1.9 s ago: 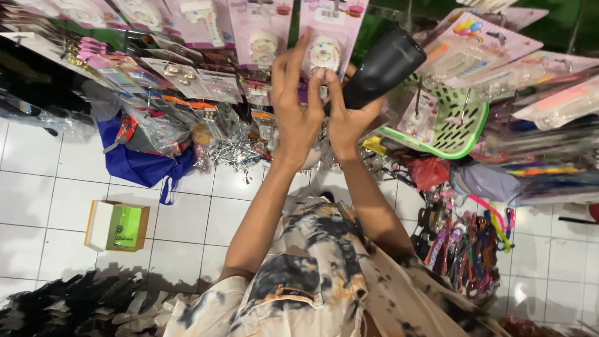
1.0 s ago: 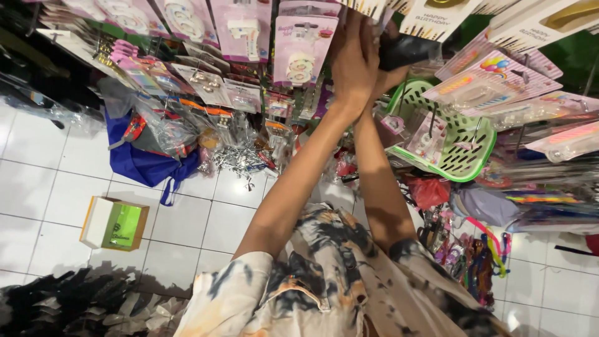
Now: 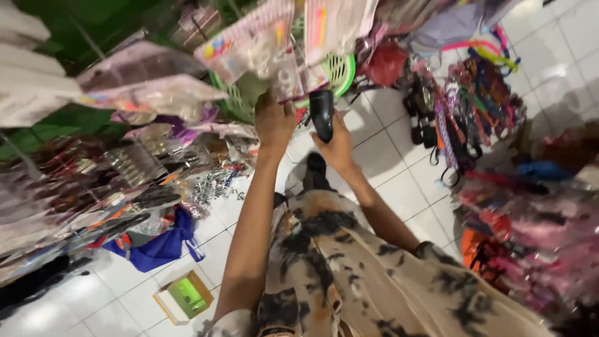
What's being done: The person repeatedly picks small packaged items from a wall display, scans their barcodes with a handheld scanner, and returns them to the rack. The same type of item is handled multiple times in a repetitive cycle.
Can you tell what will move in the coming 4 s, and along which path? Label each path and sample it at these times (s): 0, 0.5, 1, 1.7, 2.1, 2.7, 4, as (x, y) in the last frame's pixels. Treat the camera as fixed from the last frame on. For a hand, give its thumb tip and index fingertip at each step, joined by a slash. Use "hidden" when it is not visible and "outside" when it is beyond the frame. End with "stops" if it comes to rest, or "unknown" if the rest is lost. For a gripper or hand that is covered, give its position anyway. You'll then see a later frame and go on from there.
black handheld barcode scanner: (322, 112) (317, 114) (313, 119) (309, 153) (267, 168) (275, 158) (286, 165)
pink number candle pack: hidden hidden (246, 112) (266, 175) (229, 200) (234, 192) (233, 196)
left hand: (289, 102)/(272, 85) (275, 91)/(268, 92) (276, 120)/(254, 102) (274, 202)/(249, 183) (246, 227)/(214, 206) (253, 218)/(218, 198) (256, 219)/(222, 203)
right hand: (312, 132)/(328, 108) (309, 134)/(314, 114) (306, 142)/(307, 128) (291, 180)/(296, 170) (259, 199)/(261, 182) (262, 188)/(266, 178) (277, 188)/(275, 172)

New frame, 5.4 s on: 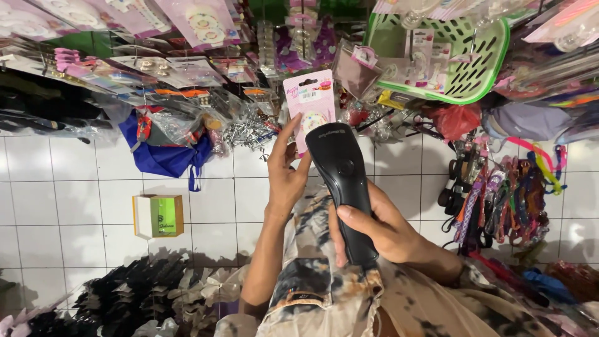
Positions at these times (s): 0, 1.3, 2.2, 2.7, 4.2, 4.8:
black handheld barcode scanner: (344, 183) (362, 87) (381, 32) (382, 4) (334, 27) (454, 117)
pink number candle pack: (311, 110) (294, 85) outside outside hidden hidden
left hand: (313, 150)/(298, 116) (295, 116)/(276, 91) (291, 39)/(275, 1) (291, 5)/outside (338, 42)/(306, 7) (432, 105)/(447, 85)
right hand: (344, 208)/(328, 195) (310, 112)/(331, 90) (317, 41)/(357, 23) (320, 8)/outside (326, 55)/(346, 27) (444, 144)/(459, 125)

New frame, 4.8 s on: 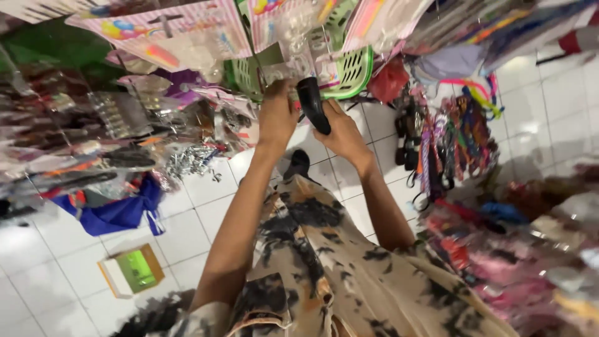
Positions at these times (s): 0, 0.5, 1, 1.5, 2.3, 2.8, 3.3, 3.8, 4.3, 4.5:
black handheld barcode scanner: (313, 105) (335, 98) (330, 98) (338, 133) (211, 184) (191, 185) (224, 171) (201, 246) (174, 270) (176, 268)
pink number candle pack: hidden hidden hidden (315, 133) (168, 203) (144, 205) (158, 185) (148, 180) (143, 181) (143, 182)
left hand: (289, 100)/(293, 78) (288, 84)/(283, 60) (291, 61)/(288, 66) (307, 142)/(308, 132) (172, 217)/(155, 199) (150, 223)/(130, 201) (170, 202)/(134, 180) (170, 198)/(110, 182) (163, 205)/(107, 185) (161, 205)/(105, 186)
right hand: (314, 132)/(320, 111) (331, 123)/(337, 101) (327, 124)/(333, 100) (315, 148)/(328, 132) (192, 217)/(201, 200) (173, 221)/(184, 198) (210, 200)/(214, 183) (210, 276)/(200, 261) (178, 296)/(172, 281) (178, 293)/(174, 280)

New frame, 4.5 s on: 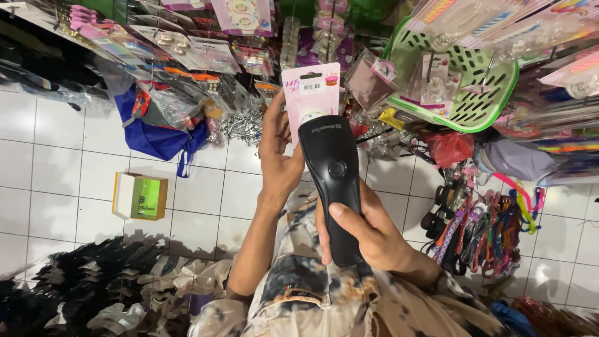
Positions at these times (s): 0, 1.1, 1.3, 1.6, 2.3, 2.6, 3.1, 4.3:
black handheld barcode scanner: (336, 183) (361, 159) (366, 114) (376, 78) (409, 33) (415, 19) outside (421, 155)
pink number candle pack: (312, 103) (306, 107) (301, 105) (316, 55) outside outside outside hidden
left hand: (310, 131)/(282, 90) (311, 130)/(278, 90) (301, 121)/(270, 86) (312, 78)/(275, 34) (334, 14)/outside (345, 0)/outside outside (394, 122)/(391, 105)
right hand: (335, 204)/(320, 194) (325, 205)/(331, 193) (322, 134)/(341, 116) (324, 89)/(342, 75) (346, 36)/(376, 21) (357, 20)/(383, 12) outside (400, 169)/(418, 156)

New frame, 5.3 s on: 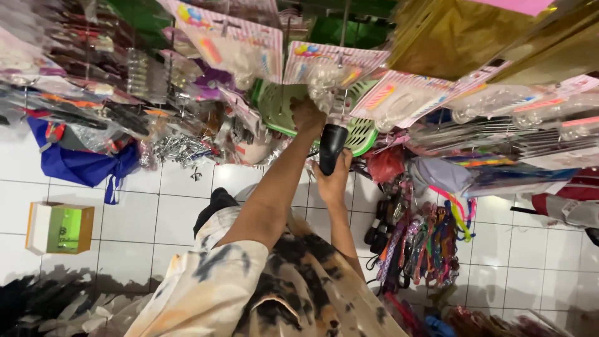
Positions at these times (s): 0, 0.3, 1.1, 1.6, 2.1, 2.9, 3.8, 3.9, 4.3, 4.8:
black handheld barcode scanner: (331, 148) (331, 149) (258, 189) (207, 184) (223, 186) (208, 191) (134, 258) stops
pink number candle pack: hidden hidden (213, 176) (158, 183) (173, 182) (161, 169) (148, 157) stops
left hand: (319, 113)/(306, 101) (312, 105)/(297, 91) (207, 198)/(195, 167) (157, 221)/(147, 194) (168, 215)/(161, 193) (167, 202)/(159, 186) (155, 194)/(140, 171) (155, 195)/(141, 173) stops
right hand: (312, 161)/(330, 148) (310, 163)/(327, 150) (228, 200)/(240, 189) (180, 208)/(195, 190) (194, 207)/(204, 195) (181, 214)/(201, 193) (131, 279)/(128, 269) (131, 276)/(127, 269) (129, 274)/(125, 263) (125, 279)/(121, 263)

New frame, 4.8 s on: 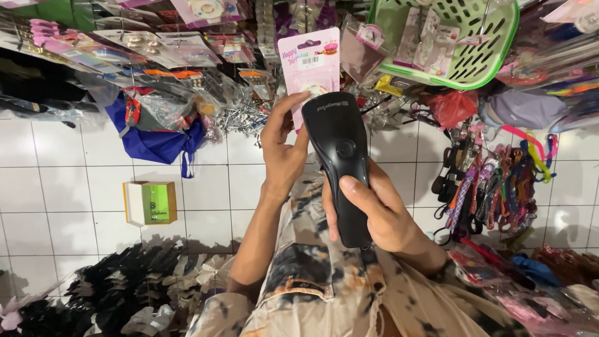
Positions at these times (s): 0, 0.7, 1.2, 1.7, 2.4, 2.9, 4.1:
black handheld barcode scanner: (343, 161) (342, 164) (359, 84) (377, 32) outside outside (395, 95)
pink number candle pack: (311, 75) (308, 76) (298, 77) (314, 4) outside outside hidden
left hand: (313, 120)/(306, 95) (312, 120)/(303, 97) (299, 113)/(288, 94) (309, 55)/(284, 14) (302, 9)/outside outside (361, 84)/(358, 73)
right hand: (348, 179)/(326, 171) (348, 182)/(328, 180) (316, 112)/(335, 90) (325, 53)/(348, 37) (320, 11)/outside outside (376, 127)/(392, 93)

